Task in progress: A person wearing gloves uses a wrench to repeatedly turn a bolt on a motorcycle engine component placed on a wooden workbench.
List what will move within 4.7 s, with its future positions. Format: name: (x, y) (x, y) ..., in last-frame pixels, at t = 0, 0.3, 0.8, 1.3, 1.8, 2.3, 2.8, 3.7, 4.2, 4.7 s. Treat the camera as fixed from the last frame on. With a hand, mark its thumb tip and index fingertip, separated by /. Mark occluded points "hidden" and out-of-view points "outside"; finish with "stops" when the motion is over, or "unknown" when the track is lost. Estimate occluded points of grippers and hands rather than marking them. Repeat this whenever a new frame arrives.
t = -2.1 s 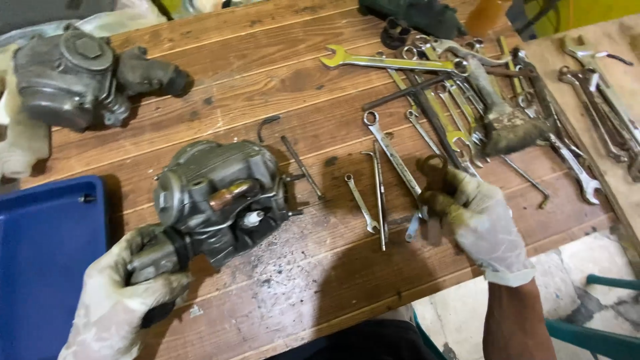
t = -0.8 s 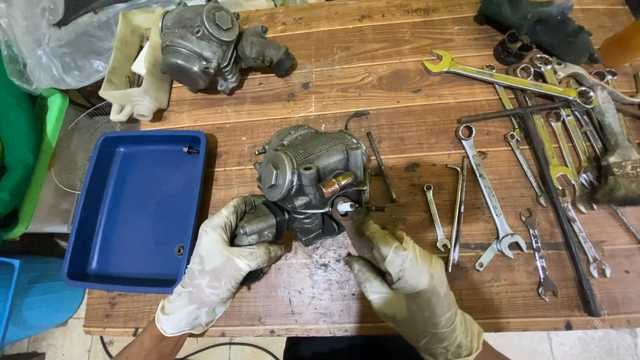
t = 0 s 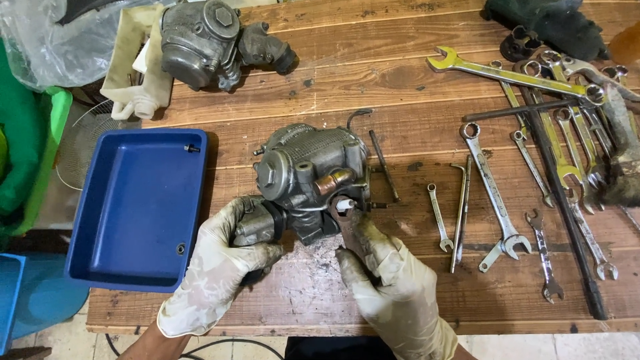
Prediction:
grey metal engine cylinder head: (308, 182) (306, 178) (308, 181) (309, 182) (307, 180) (303, 175) (291, 162) (303, 169) (308, 167) (309, 171)
rusty flat ring wrench: (357, 240) (358, 237) (358, 239) (363, 238) (369, 229) (382, 230) (409, 222) hidden hidden hidden
white spark plug: (345, 205) (345, 205) (345, 205) (343, 206) (337, 208) (326, 199) (309, 170) hidden hidden hidden
left hand: (285, 249)/(274, 218) (278, 249)/(270, 208) (281, 249)/(272, 205) (284, 250)/(273, 214) (273, 249)/(269, 211) (272, 244)/(266, 200) (260, 230)/(262, 203) (290, 241)/(279, 207) (292, 238)/(281, 208) (294, 242)/(278, 214)
right hand: (345, 259)/(363, 225) (344, 250)/(363, 219) (344, 251)/(348, 214) (352, 247)/(361, 215) (364, 241)/(367, 215) (374, 248)/(378, 203) (409, 232)/(396, 206) (361, 185)/(334, 169) (363, 195)/(342, 174) (378, 193)/(360, 175)

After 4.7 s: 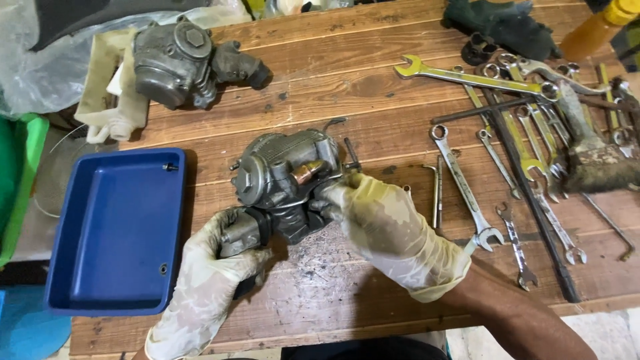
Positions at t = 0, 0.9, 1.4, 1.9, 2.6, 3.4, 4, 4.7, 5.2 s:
grey metal engine cylinder head: (284, 183) (289, 190) (297, 206) (304, 213) (307, 212) (311, 209) stops
left hand: (274, 254)/(257, 227) (273, 263)/(256, 229) (298, 281)/(269, 246) (320, 281)/(289, 256) (321, 285)/(286, 251) (329, 277)/(296, 242) (323, 294)/(292, 247) (289, 314)/(257, 256) (317, 303)/(267, 243)
right hand: (349, 200)/(332, 183) (507, 166)/(493, 149) (551, 232)/(570, 206) (467, 251)/(468, 225) (357, 253)/(368, 218) (390, 254)/(381, 220) (399, 272)/(404, 237) (384, 291)/(382, 253) (420, 309)/(407, 284)

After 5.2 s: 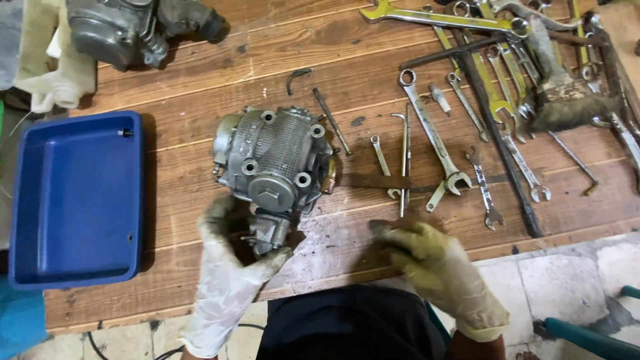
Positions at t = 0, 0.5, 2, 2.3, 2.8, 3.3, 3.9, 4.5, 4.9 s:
grey metal engine cylinder head: (276, 164) (286, 166) (283, 152) stops
small silver combination wrench: (384, 166) (383, 156) (369, 218) (361, 221) (365, 232) (364, 229) (360, 226) (349, 221) (349, 223)
left hand: (285, 253)/(229, 198) (295, 227)/(286, 119) (315, 232)/(309, 207) (311, 234)/(313, 214) (311, 234)/(310, 213) (312, 235)/(310, 213) (313, 232)/(310, 211) (317, 231)/(311, 207) (319, 233)/(309, 208)
right hand: (390, 253)/(377, 231) (391, 176)/(397, 156) (398, 218)/(402, 203) (385, 223)/(394, 214) (388, 237)/(402, 225) (387, 234)/(400, 223) (370, 229)/(376, 224) (367, 222)/(355, 209) (364, 227)/(353, 209)

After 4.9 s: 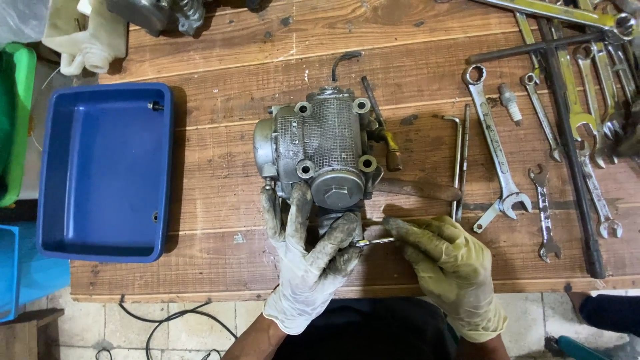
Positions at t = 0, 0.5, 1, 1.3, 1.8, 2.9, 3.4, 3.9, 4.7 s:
small silver combination wrench: (390, 240) (381, 240) (378, 240) (376, 241) (376, 240) (371, 241) hidden hidden (388, 241)
left hand: (356, 248)/(350, 222) (355, 246)/(353, 221) (357, 240)/(357, 217) (355, 246)/(354, 219) (331, 261)/(327, 216) (310, 152)/(275, 108) (318, 154)/(281, 103) (311, 149)/(277, 99) (309, 155)/(275, 105)
right hand: (404, 244)/(395, 224) (388, 242)/(384, 227) (411, 236)/(380, 227) (424, 239)/(381, 229) (413, 238)/(383, 232) (390, 241)/(376, 223) (417, 233)/(402, 240) (422, 279)/(399, 264) (399, 255)/(388, 232)

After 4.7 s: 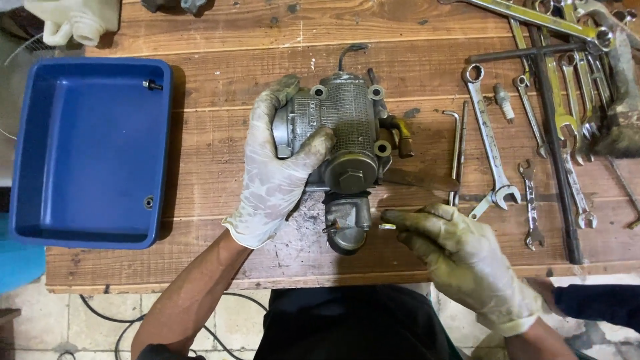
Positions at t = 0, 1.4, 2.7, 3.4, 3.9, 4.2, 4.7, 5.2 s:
small silver combination wrench: (394, 227) (376, 227) (374, 279) (381, 230) (379, 228) (403, 223) (371, 251) (366, 266)
right hand: (405, 240)/(394, 218) (390, 229)/(388, 206) (366, 249)/(386, 228) (395, 243)/(385, 218) (397, 239)/(394, 222) (418, 211)/(421, 229) (380, 238)/(383, 226) (364, 241)/(377, 229)

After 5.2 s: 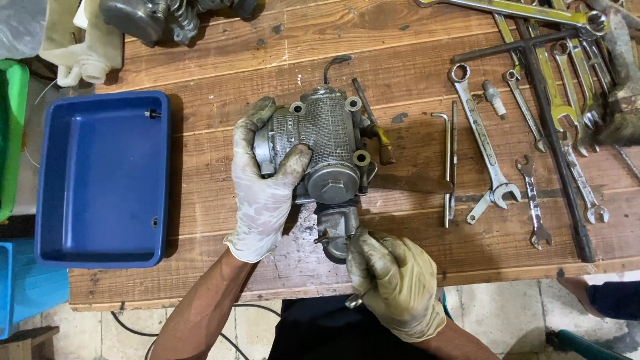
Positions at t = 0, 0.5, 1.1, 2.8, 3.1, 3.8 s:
small silver combination wrench: (354, 275) (355, 273) (444, 215) (406, 221) (388, 230) (368, 241)
right hand: (352, 250)/(363, 238) (357, 250)/(366, 240) (447, 197)/(480, 156) (440, 263)/(403, 237) (422, 234)/(385, 211) (368, 252)/(372, 238)

